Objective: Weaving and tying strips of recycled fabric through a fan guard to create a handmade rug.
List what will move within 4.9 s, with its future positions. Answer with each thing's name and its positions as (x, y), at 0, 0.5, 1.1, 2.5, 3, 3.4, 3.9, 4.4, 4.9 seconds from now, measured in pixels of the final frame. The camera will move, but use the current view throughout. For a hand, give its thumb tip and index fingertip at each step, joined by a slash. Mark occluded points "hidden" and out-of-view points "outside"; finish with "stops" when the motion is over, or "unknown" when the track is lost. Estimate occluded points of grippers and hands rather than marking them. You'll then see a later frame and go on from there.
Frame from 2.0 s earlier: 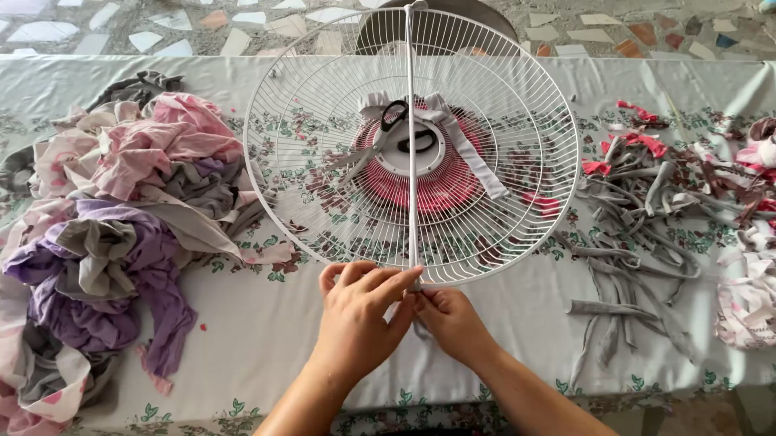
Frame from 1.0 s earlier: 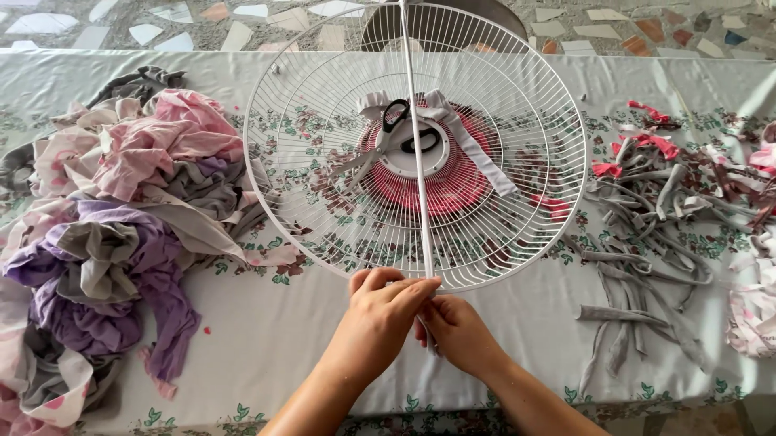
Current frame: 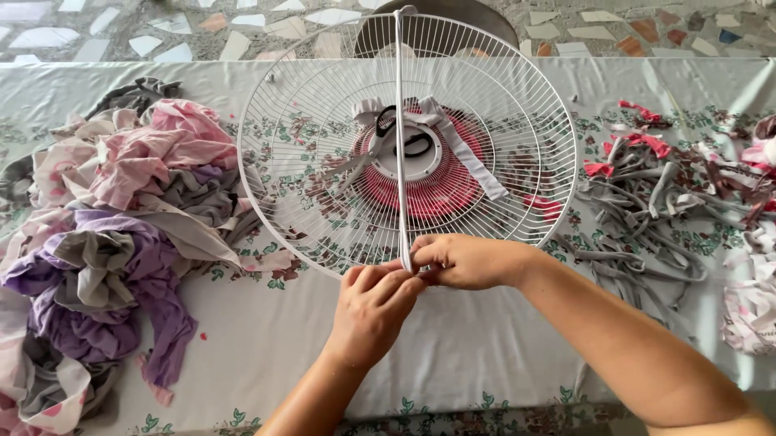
white wire fan guard: (407, 145) (411, 149) (417, 149) (426, 146) (429, 147) (427, 147) (424, 142) (425, 145) (416, 141)
knotted light gray fabric strip: (400, 151) (407, 157) (408, 157) (415, 146) (432, 139) (415, 145) stops
left hand: (417, 292)/(422, 278) (398, 284)/(403, 277) (392, 284)/(400, 269) (412, 265)/(397, 262) (396, 255)/(396, 244) (394, 265)/(388, 262) (402, 256)/(395, 257) (409, 257)/(407, 263) (422, 271)/(419, 275)
right hand: (429, 282)/(411, 280) (421, 278)/(424, 280) (437, 258)/(445, 264) (425, 248)/(425, 243) (402, 226)/(381, 210) (393, 228)/(390, 197) (403, 266)/(411, 270) (408, 282)/(420, 266) (429, 277)/(431, 285)

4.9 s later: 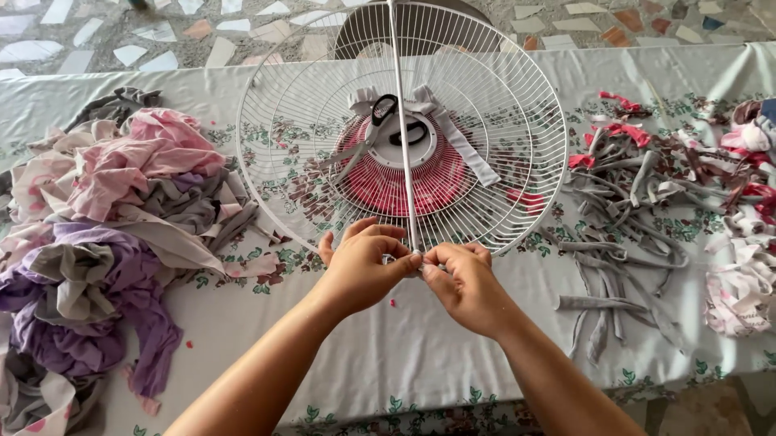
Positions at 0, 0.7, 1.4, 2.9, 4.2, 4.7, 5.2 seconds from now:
long light gray fabric strip: (441, 116) (441, 116) (441, 116) (457, 128) (450, 223) (429, 229) (450, 190)
left hand: (414, 261)/(411, 266) (417, 249)/(412, 257) (432, 249)/(420, 258) (439, 265)/(445, 220) (371, 228)/(379, 204) (425, 228)/(408, 219) (465, 276)/(446, 275)
right hand: (422, 268)/(424, 276) (433, 264)/(435, 266) (425, 324)/(444, 334) (489, 123)/(491, 125) (533, 191)/(546, 152) (449, 207)/(442, 217) (473, 104)/(472, 90)

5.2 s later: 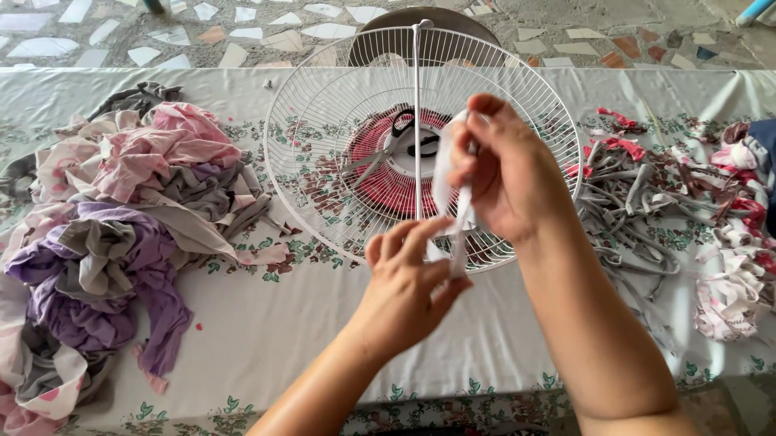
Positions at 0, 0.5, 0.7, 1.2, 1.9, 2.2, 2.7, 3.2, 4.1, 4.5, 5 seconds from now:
long light gray fabric strip: (456, 194) (468, 224) (450, 223) (483, 191) (426, 241) (480, 227) (486, 235) (451, 257) (433, 242) (488, 192) (521, 229)
left hand: (466, 278)/(448, 277) (485, 369)/(445, 389) (444, 284)/(444, 298) (458, 304)/(471, 313) (431, 286)/(447, 283) (450, 317)/(463, 320) (501, 418)/(481, 419) (464, 326)/(475, 319) (437, 308)/(450, 311) (475, 331)/(474, 326) outside/(522, 432)
right hand: (479, 115)/(478, 101) (482, 81)/(475, 68) (425, 154)/(413, 142) (570, 28)/(559, 32) (413, 198)/(401, 195) (567, 90)/(555, 134) (529, 62)/(525, 69) (480, 220)/(485, 247) (416, 165)/(431, 158) outside (579, 30)/(554, 66)

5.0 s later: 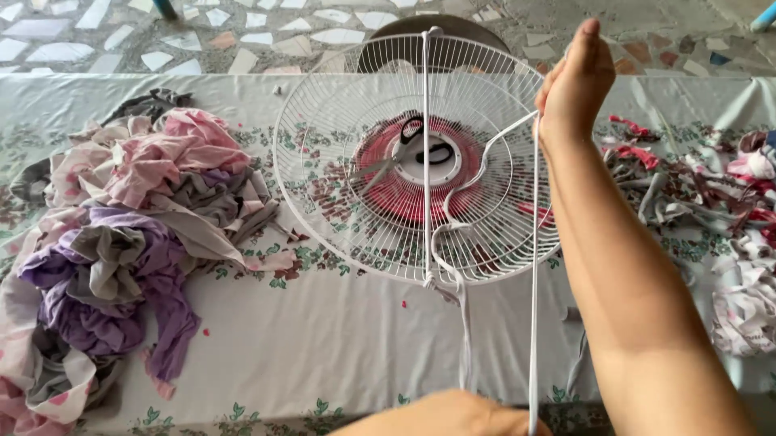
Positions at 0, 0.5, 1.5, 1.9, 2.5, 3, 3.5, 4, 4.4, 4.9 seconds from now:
long light gray fabric strip: (535, 230) (455, 247) (401, 236) (414, 222) (450, 125) (426, 135) (408, 162) (447, 175) (440, 196) (446, 186)
left hand: outside (453, 280)/(467, 287) (358, 190)/(383, 168) (341, 195)/(369, 187) (294, 216)/(294, 219) (196, 179)/(193, 154) (231, 154)/(228, 150) (383, 318)/(374, 310) (371, 284)/(375, 279) unknown
right hand: (597, 27)/(569, 64) (462, 239)/(468, 252) (430, 231)/(402, 209) (482, 195)/(468, 178) (607, 69)/(596, 76) (643, 106)/(652, 85) (573, 159)/(566, 151) (549, 59)/(547, 61) (488, 111)/(485, 92) (450, 35)/outside

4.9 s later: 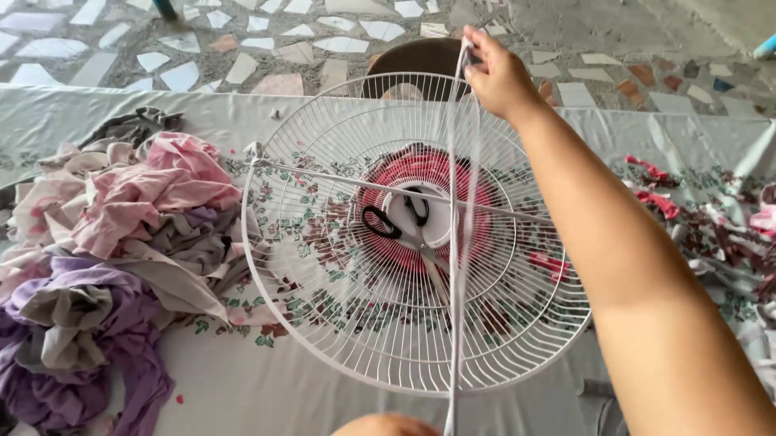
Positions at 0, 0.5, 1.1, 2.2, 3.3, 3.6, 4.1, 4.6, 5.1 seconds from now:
long light gray fabric strip: (458, 236) (434, 208) (436, 230) (438, 235) (434, 236) (442, 236) (442, 231) (450, 234) (428, 250)
right hand: (471, 72)/(468, 29) (442, 70)/(428, 28) (497, 370)/(484, 357) (477, 338)/(479, 338) (464, 378)/(442, 361) (470, 392)/(457, 384) (498, 376)/(493, 366) (509, 378)/(502, 372) (454, 431)/(451, 423)

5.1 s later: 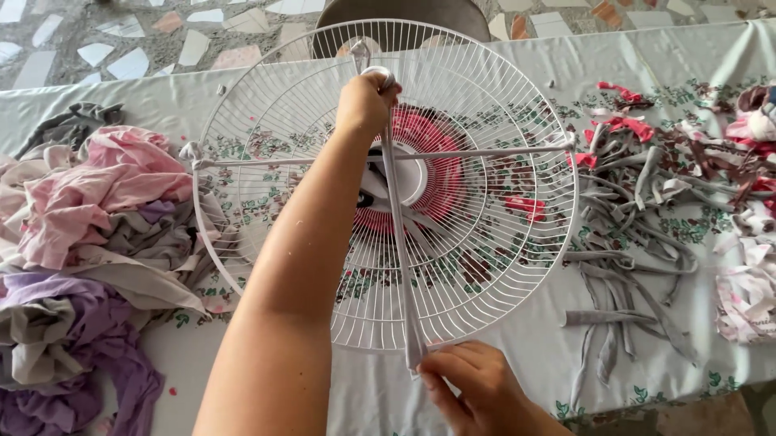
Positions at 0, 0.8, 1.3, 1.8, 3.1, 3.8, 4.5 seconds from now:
long light gray fabric strip: (396, 212) (401, 206) (400, 207) (399, 209) (397, 209) (411, 202) (402, 196)
left hand: (395, 93)/(399, 95) (395, 74)/(381, 72) (391, 74)/(389, 80) (388, 73)/(384, 72) (395, 85)/(393, 90) (426, 331)/(432, 326) (432, 333)/(430, 325)
right hand: (428, 384)/(424, 377) (418, 378)/(416, 371) (420, 373)/(417, 372) (419, 373)/(417, 372) (419, 374)/(411, 371) (450, 357)/(449, 339) (442, 336)/(440, 326)

